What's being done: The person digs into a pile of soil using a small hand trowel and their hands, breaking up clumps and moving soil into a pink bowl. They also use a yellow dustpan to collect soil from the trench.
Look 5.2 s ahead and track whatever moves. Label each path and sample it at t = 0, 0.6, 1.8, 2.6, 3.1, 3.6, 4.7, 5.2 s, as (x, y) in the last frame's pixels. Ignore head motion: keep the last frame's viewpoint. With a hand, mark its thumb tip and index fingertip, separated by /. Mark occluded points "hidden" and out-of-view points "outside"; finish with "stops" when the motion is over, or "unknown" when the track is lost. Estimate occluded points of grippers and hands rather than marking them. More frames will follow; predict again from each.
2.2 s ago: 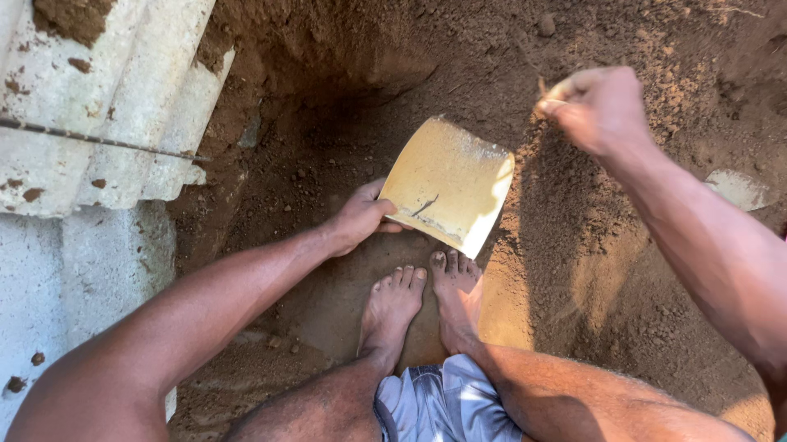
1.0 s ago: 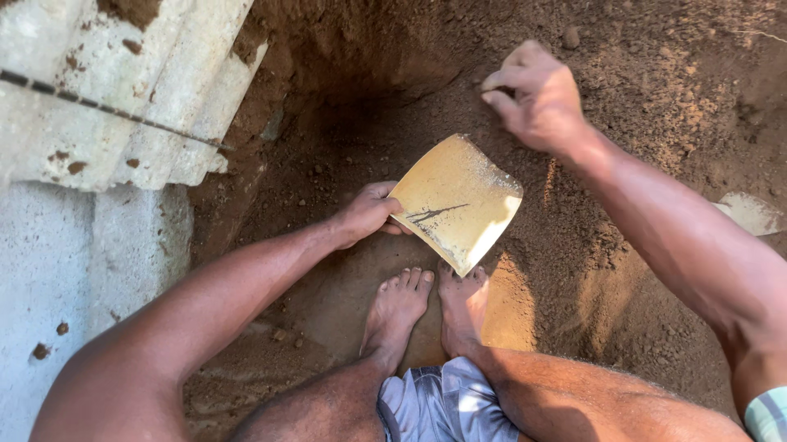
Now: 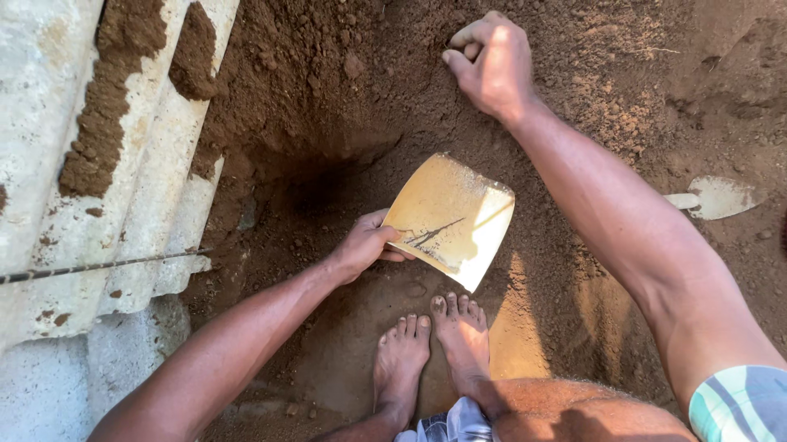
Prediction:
yellow dustpan: (450, 219) (479, 215) (504, 229) (500, 230) (521, 217) (521, 191) (521, 172) (520, 172)
straight dark twig: (439, 230) (467, 225) (489, 238) (485, 240) (506, 225) (506, 203) (507, 188) (503, 189)
left hand: (397, 231)/(410, 222) (425, 209)/(438, 212) (451, 213)/(458, 227) (448, 213)/(456, 229) (464, 202)/(474, 212) (462, 180)/(472, 192) (458, 164)/(468, 180) (458, 163)/(468, 181)
right hand: (458, 55)/(461, 53) (551, 147)/(539, 146) (540, 135)/(547, 133) (603, 89)/(595, 83) (596, 155)/(588, 153) (615, 48)/(613, 59) (687, 1)/(676, 14) (584, 20)/(584, 36)

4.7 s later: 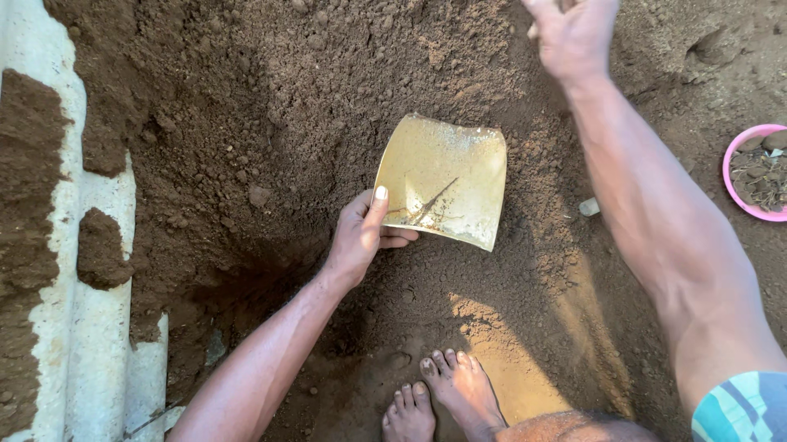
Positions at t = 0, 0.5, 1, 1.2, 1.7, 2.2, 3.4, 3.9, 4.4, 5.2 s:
yellow dustpan: (443, 180) (443, 180) (425, 183) (423, 176) (423, 178) (419, 174) (417, 183) (419, 184) (413, 182) (428, 161)
straight dark twig: (435, 199) (433, 200) (418, 201) (417, 195) hidden hidden hidden hidden hidden hidden
crooked brown root: hidden hidden outside (443, 52) (417, 173) (414, 171) (409, 178) (410, 177) (406, 177) (420, 158)
left hand: (381, 191)/(401, 201) (383, 189)/(401, 202) (363, 196)/(383, 204) (362, 190)/(383, 200) (362, 196)/(384, 205) (358, 193)/(380, 202) (354, 196)/(377, 206) (354, 199)/(378, 207) (350, 199)/(373, 206) (363, 180)/(385, 191)
right hand: outside/(526, 8) (452, 33)/(458, 47) outside/(485, 5) (499, 121)/(490, 117) unknown

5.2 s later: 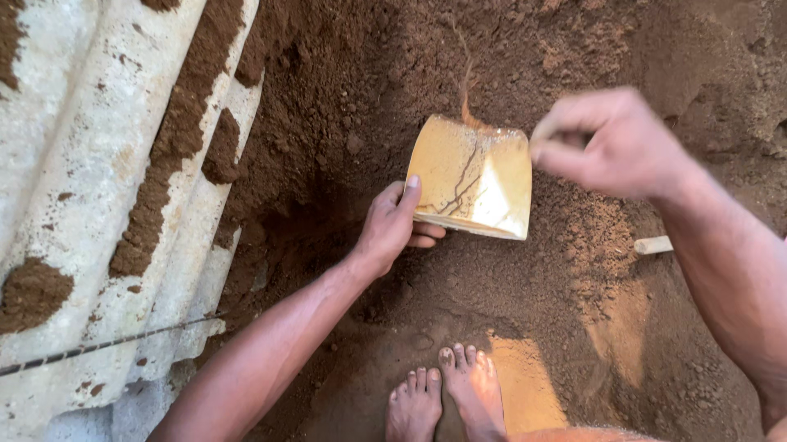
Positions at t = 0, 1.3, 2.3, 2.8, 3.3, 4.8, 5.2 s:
yellow dustpan: (472, 177) (453, 211) (452, 203) (448, 221) (444, 234) (464, 366) (480, 379)
crooked brown root: (465, 173) (438, 195) (454, 182) (445, 195) (441, 208) (478, 346) (496, 359)
long thin root: (466, 74) hidden hidden (473, 233) (467, 248) (476, 396) (493, 408)
left hand: (411, 182)/(426, 198) (406, 209)/(417, 220) (397, 214)/(412, 224) (389, 234)/(404, 238) (386, 246)/(401, 250) (415, 339)/(423, 346) (437, 343)/(443, 353)
right hand: (540, 153)/(538, 156) (456, 202)/(459, 199) (478, 246)/(486, 252) (469, 32)/(477, 35) (459, 80)/(458, 82) (604, 190)/(594, 199) (599, 318)/(576, 308)

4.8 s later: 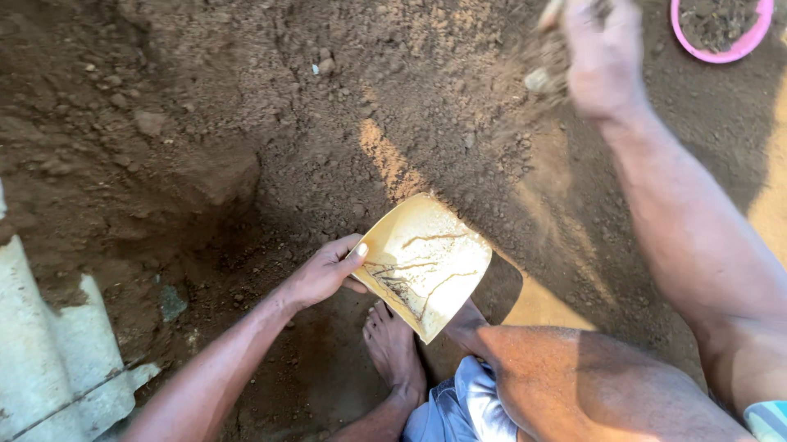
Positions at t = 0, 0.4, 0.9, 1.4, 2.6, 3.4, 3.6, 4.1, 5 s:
yellow dustpan: (422, 262) (441, 268) (461, 274) (478, 277) (494, 258) (495, 254) (494, 258) (489, 259) (484, 255)
crooked brown root: (433, 238) (455, 246) (477, 253) (494, 258) (505, 237) (506, 234) (507, 238) (501, 239) (495, 235)
long thin root: (438, 286) (458, 291) (477, 298) (491, 302) (505, 277) (505, 274) (504, 277) (497, 279) (495, 275)
left hand: (365, 250)/(378, 252) (390, 247)/(401, 253) (416, 248)/(422, 255) (435, 250)/(440, 257) (449, 239)/(453, 242) (450, 236)/(452, 241) (453, 237)/(455, 241) (447, 239)/(446, 244) (444, 237)/(443, 242)
right hand: (540, 16)/(530, 32) (557, 177)/(532, 172) (545, 169)/(543, 172) (573, 222)/(563, 202) (559, 154)/(561, 151) (545, 159)/(543, 156) (539, 155)/(537, 152) (541, 176)/(536, 177) (537, 182)/(536, 181)

